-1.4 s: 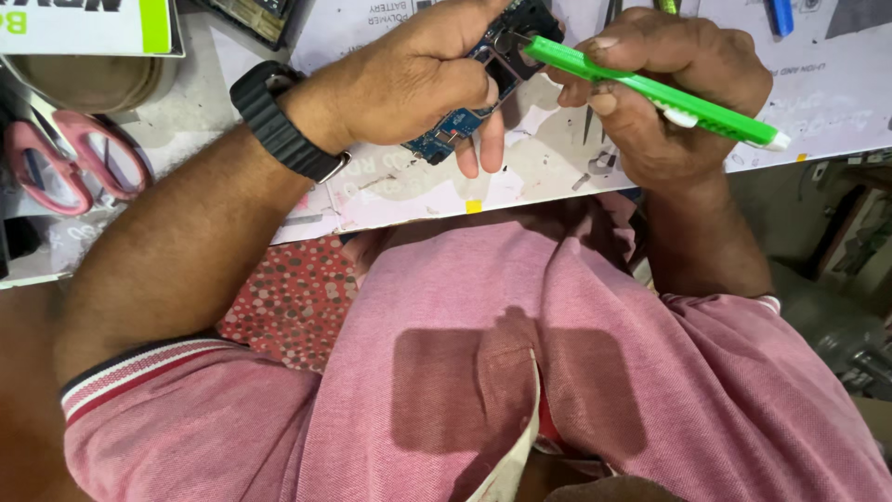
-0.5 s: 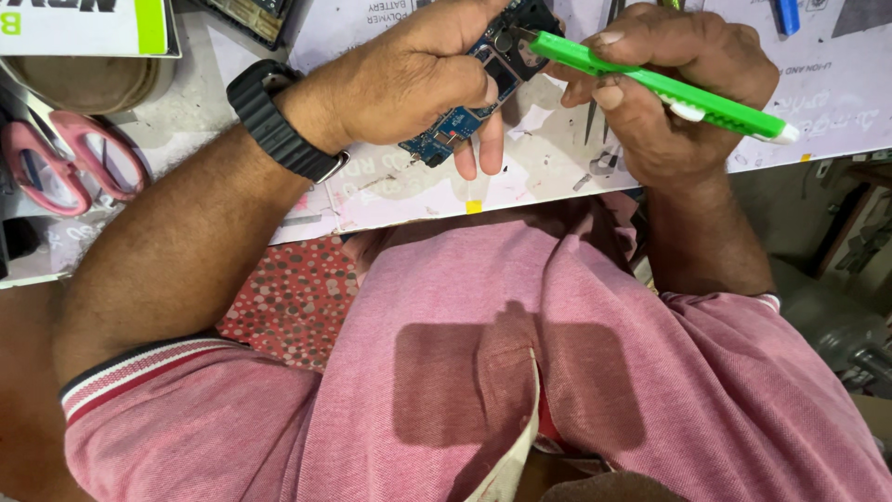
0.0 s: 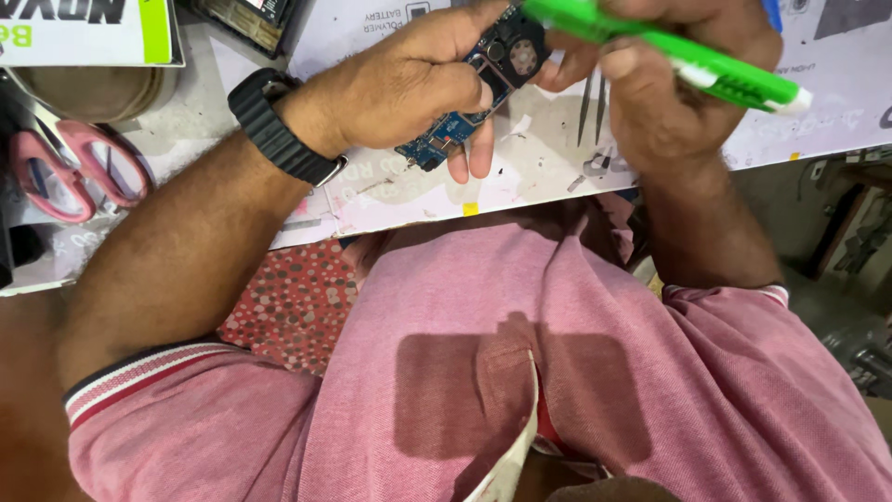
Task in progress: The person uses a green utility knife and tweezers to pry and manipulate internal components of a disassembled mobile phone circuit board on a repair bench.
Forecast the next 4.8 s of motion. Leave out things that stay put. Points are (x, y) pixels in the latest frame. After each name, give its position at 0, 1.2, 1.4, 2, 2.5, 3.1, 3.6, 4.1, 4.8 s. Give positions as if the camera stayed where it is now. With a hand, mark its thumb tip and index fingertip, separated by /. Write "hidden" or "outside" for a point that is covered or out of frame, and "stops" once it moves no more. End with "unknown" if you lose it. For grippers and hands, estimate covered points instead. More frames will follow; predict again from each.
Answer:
green utility knife: (663, 50) (756, 40) (670, 65) (652, 92) (648, 92) (641, 93) (641, 92) (643, 101) (657, 114)
blue phone circuit board: (475, 88) (468, 78) (466, 71) (466, 63) (468, 63) (468, 65) (468, 64) (470, 75) (480, 81)
left hand: (477, 95)/(536, 64) outside/(533, 52) outside/(531, 52) outside/(554, 28) outside/(552, 20) outside/(555, 24) outside/(555, 22) (484, 2)/(555, 55) (498, 13)/(536, 102)
right hand: (607, 47)/(599, 19) outside (627, 58)/(627, 27) (596, 88)/(609, 60) (591, 86)/(604, 58) (590, 79)/(600, 55) (592, 77)/(604, 53) (595, 97)/(607, 69) (593, 110)/(602, 77)

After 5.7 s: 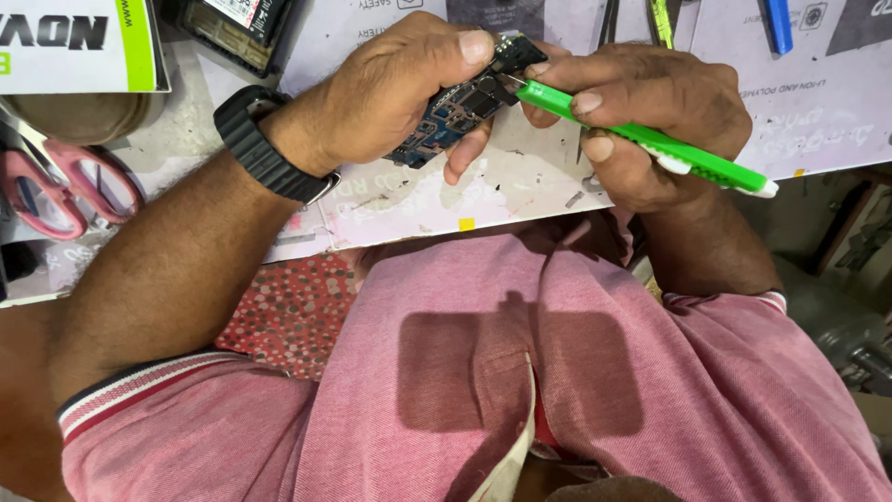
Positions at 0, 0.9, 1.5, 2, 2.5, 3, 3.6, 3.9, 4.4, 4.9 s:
green utility knife: (644, 138) (646, 120) (650, 92) (656, 89) (656, 82) (651, 85) (643, 103) (641, 106) (625, 106) (642, 109)
left hand: (480, 40)/(522, 120) (477, 37)/(498, 129) (474, 42)/(510, 118) (476, 39)/(519, 113) (479, 47)/(506, 127) (476, 39)/(508, 119) (475, 34)/(520, 106) (475, 39)/(525, 104) (477, 34)/(487, 127) (471, 26)/(524, 98)
right hand: (588, 135)/(585, 99) (590, 120)/(580, 88) (599, 95)/(584, 66) (602, 88)/(590, 62) (606, 85)/(594, 58) (603, 89)/(597, 54) (591, 100)/(590, 71) (587, 100)/(586, 71) (576, 110)/(564, 83) (593, 104)/(595, 69)

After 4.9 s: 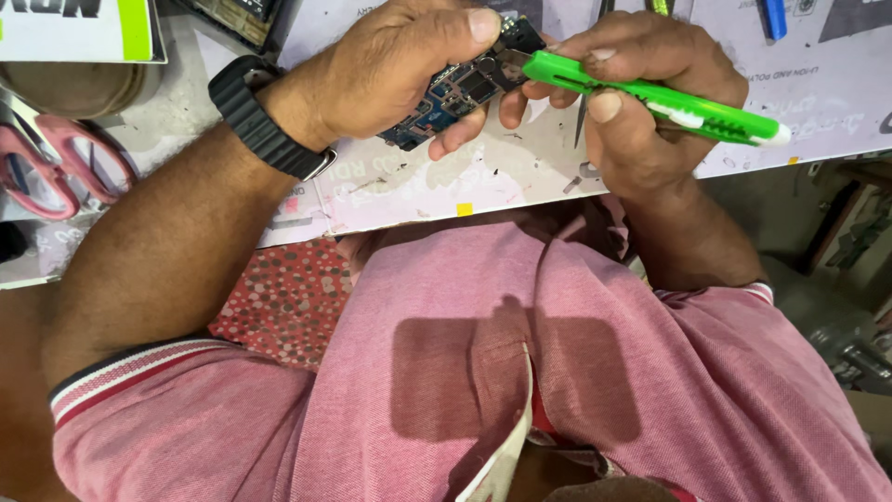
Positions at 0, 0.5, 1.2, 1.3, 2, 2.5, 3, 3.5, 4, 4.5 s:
green utility knife: (652, 99) (648, 97) (649, 86) (645, 93) (639, 100) (629, 106) (598, 151) (598, 150) (630, 145) (639, 126)
left hand: (486, 12)/(533, 88) (486, 17)/(525, 95) (486, 14)/(517, 97) (483, 13)/(518, 96) (480, 19)/(518, 96) (475, 17)/(513, 89) (474, 27)/(535, 81) (479, 22)/(539, 80) (480, 18)/(541, 65) (479, 12)/(538, 73)
right hand: (604, 94)/(605, 60) (598, 91)/(598, 61) (591, 92)/(593, 63) (581, 90)/(590, 67) (578, 98)/(588, 77) (564, 105)/(583, 81) (542, 142)/(554, 129) (541, 147)/(555, 124) (576, 134)/(584, 122) (575, 118)/(589, 97)

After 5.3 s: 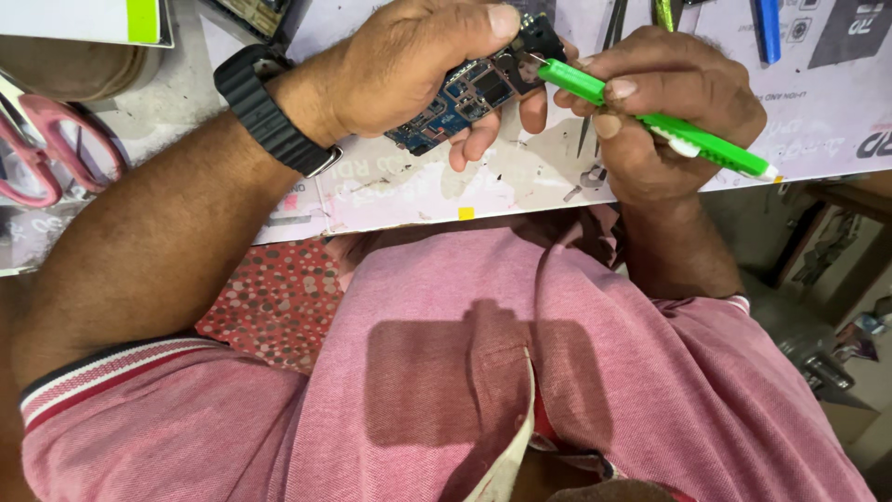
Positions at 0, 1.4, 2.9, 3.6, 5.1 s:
green utility knife: (658, 121) (643, 127) (651, 119) (642, 131) (640, 122)
left hand: (506, 12)/(541, 91) (498, 3)/(545, 62) outside/(554, 50) (502, 61)/(558, 61) (497, 20)/(548, 50)

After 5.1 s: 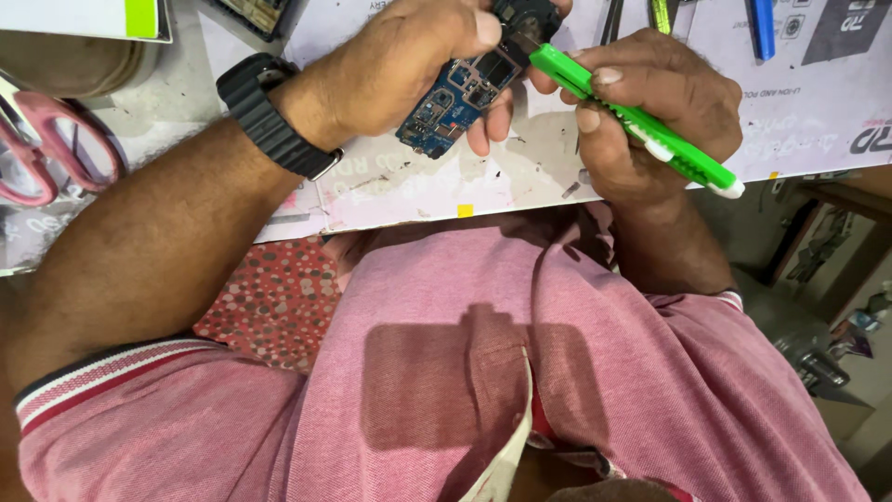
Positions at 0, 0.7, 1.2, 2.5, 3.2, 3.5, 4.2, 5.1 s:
green utility knife: (636, 120) (623, 120) (625, 112) (642, 64) (655, 72) (639, 82) (606, 108) (586, 100)
blue phone circuit board: (478, 74) (485, 62) (496, 49) (495, 43) (497, 47) (495, 47) (490, 51) (480, 50)
left hand: (491, 19)/(543, 49) (484, 47)/(535, 49) (495, 36)/(549, 16) (501, 26)/(540, 39) (499, 39)/(542, 33) (498, 34)/(544, 24) (489, 59)/(539, 50) (476, 53)/(531, 31)
right hand: (584, 94)/(610, 78) (574, 95)/(599, 76) (576, 92)/(613, 70) (600, 53)/(608, 28) (613, 54)/(634, 26) (589, 64)/(610, 37) (571, 71)/(587, 60) (583, 98)/(568, 53)

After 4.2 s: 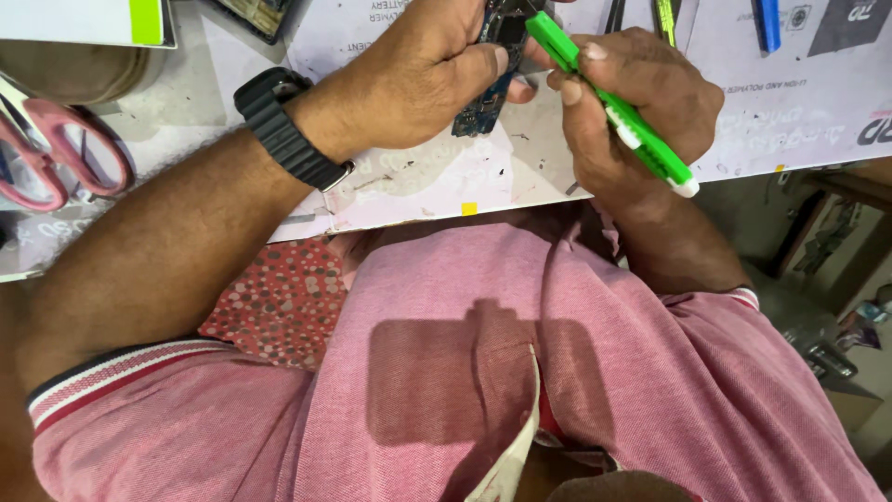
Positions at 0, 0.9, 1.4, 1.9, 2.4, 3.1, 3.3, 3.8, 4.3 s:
green utility knife: (612, 105) (592, 98) (594, 94) (618, 54) (599, 86) (615, 67) (615, 76) (617, 109) (609, 117)
left hand: (494, 57)/(544, 49) (481, 52)/(535, 30) (489, 48)/(534, 46) (487, 38)/(529, 43) (493, 33)/(538, 41) (485, 46)/(534, 35) (488, 53)/(555, 11) (498, 65)/(576, 16) (477, 51)/outside
right hand: (576, 68)/(593, 57) (589, 95)/(574, 51) (591, 89)/(573, 53) (640, 56)/(601, 26) (604, 82)/(586, 41) (623, 68)/(595, 32) (614, 87)/(599, 41) (598, 106)/(593, 69) (583, 118)/(582, 80)

